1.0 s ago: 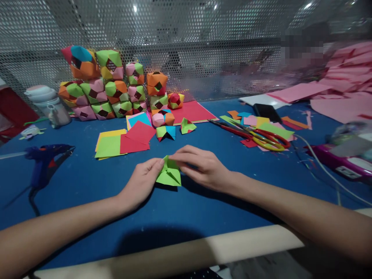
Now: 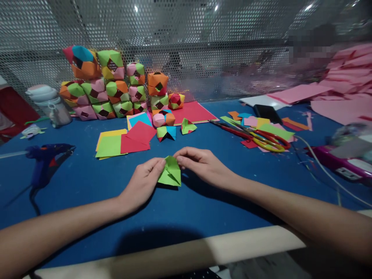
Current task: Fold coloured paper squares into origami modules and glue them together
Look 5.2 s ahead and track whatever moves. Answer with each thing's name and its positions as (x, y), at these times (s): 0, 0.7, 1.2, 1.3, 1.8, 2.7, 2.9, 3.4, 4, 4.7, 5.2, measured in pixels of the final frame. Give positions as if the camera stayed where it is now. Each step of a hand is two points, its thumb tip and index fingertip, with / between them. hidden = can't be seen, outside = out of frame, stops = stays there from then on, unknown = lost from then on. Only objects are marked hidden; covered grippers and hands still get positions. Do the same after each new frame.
left hand: (167, 161)/(172, 169) (166, 160)/(171, 170) (167, 160)/(171, 169) (166, 161)/(172, 168) (167, 162)/(174, 167) (167, 170)/(171, 166) (167, 171)/(170, 165) (167, 170)/(168, 173) (167, 171)/(166, 177) (167, 174)/(166, 179) (165, 163)/(171, 160)
right hand: (177, 159)/(174, 162) (174, 166)/(169, 164) (173, 166)/(171, 165) (174, 165)/(171, 165) (174, 165)/(171, 165) (175, 165)/(169, 164) (175, 165)/(168, 164) (173, 169)/(166, 167) (172, 168)/(166, 167) (171, 166)/(172, 169) (173, 164)/(175, 169)

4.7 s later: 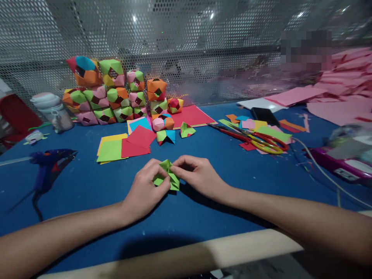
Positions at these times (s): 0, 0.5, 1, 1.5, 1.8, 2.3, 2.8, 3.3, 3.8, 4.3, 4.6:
green folded origami module: (169, 176) (170, 176) (170, 179) (171, 183) (171, 186) (169, 178) (167, 174) (171, 177) (170, 178) (170, 182) (167, 181)
left hand: (167, 178)/(166, 183) (165, 167)/(171, 164) (166, 168)/(171, 169) (169, 172)/(172, 173) (171, 172)/(174, 176) (167, 167)/(168, 169) (164, 164)/(163, 166) (166, 167)/(163, 169) (166, 167)/(163, 170) (168, 169)/(170, 168) (166, 167)/(168, 172)
right hand: (171, 169)/(172, 173) (173, 168)/(175, 172) (173, 169)/(175, 174) (174, 173)/(179, 178) (175, 175)/(178, 180) (175, 164)/(172, 168) (174, 170)/(171, 163) (176, 166)/(170, 166) (173, 169)/(172, 174) (173, 171)/(173, 177) (172, 173)/(169, 178)

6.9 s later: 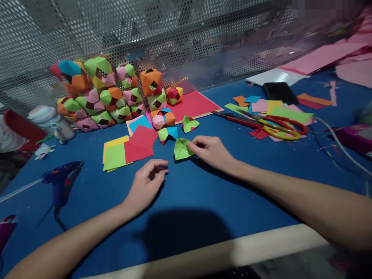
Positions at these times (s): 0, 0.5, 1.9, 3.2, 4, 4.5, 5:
green folded origami module: (183, 150) (186, 141) stops
yellow paper square: hidden hidden hidden (121, 162) (132, 155) (175, 185) (176, 200)
left hand: (164, 170)/(168, 165) (146, 151)/(141, 146) (120, 152)/(117, 143) (113, 166)/(113, 168) (110, 169)/(109, 166) (153, 179)/(149, 172) (155, 189)/(160, 185)
right hand: (187, 144)/(193, 152) (183, 167)/(175, 160) (180, 190)/(173, 188) (179, 189)/(174, 186) (177, 178)/(171, 176) (180, 178)/(179, 180) (185, 191)/(176, 190)

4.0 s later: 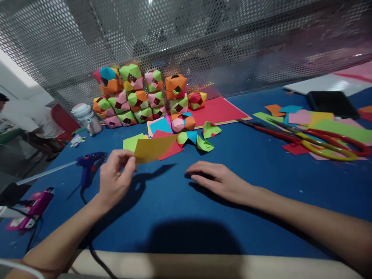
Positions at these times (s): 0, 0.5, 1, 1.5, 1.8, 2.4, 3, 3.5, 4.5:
yellow paper square: (152, 149) (190, 184) (189, 199) (188, 201) (188, 201) (186, 204) (189, 207) stops
left hand: (133, 158)/(132, 156) (168, 175)/(165, 168) (169, 185)/(174, 182) (166, 183)/(171, 186) (168, 183)/(172, 186) (170, 185)/(173, 187) (170, 186)/(174, 187) (175, 186)/(176, 188) (174, 187)/(176, 188)
right hand: (193, 178)/(186, 175) (196, 178)/(194, 180) (199, 193)/(190, 190) (200, 199)/(198, 199) (195, 200)/(195, 199) (197, 210)/(200, 209) (203, 217)/(199, 214) (205, 217)/(199, 214) (207, 223)/(198, 216)

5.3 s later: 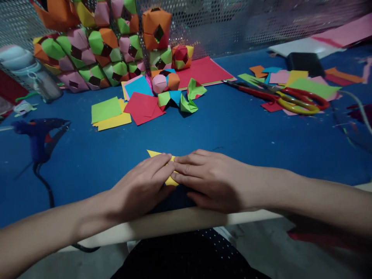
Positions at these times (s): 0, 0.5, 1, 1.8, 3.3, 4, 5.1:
yellow paper square: (170, 170) (174, 169) (177, 168) (178, 158) (175, 148) (170, 148) (170, 148)
left hand: (172, 185)/(180, 169) (170, 187)/(161, 172) (166, 182)/(167, 152) (177, 162)/(179, 139) (156, 135)/(160, 136) stops

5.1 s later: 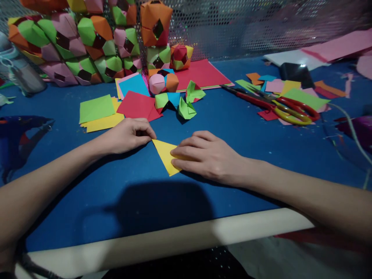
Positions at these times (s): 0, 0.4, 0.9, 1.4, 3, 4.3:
yellow paper square: (167, 157) (168, 156) (168, 156) (167, 156) (186, 157) (173, 156)
left hand: (151, 139)/(156, 142) (151, 139)/(156, 142) (151, 139)/(155, 141) (149, 139)/(155, 140) (178, 166)/(173, 161) (173, 165)/(170, 152)
right hand: (182, 164)/(175, 164) (182, 168)/(170, 168) (186, 166)/(174, 167) (186, 168)/(173, 168) (221, 158)/(211, 165) (186, 185)/(168, 147)

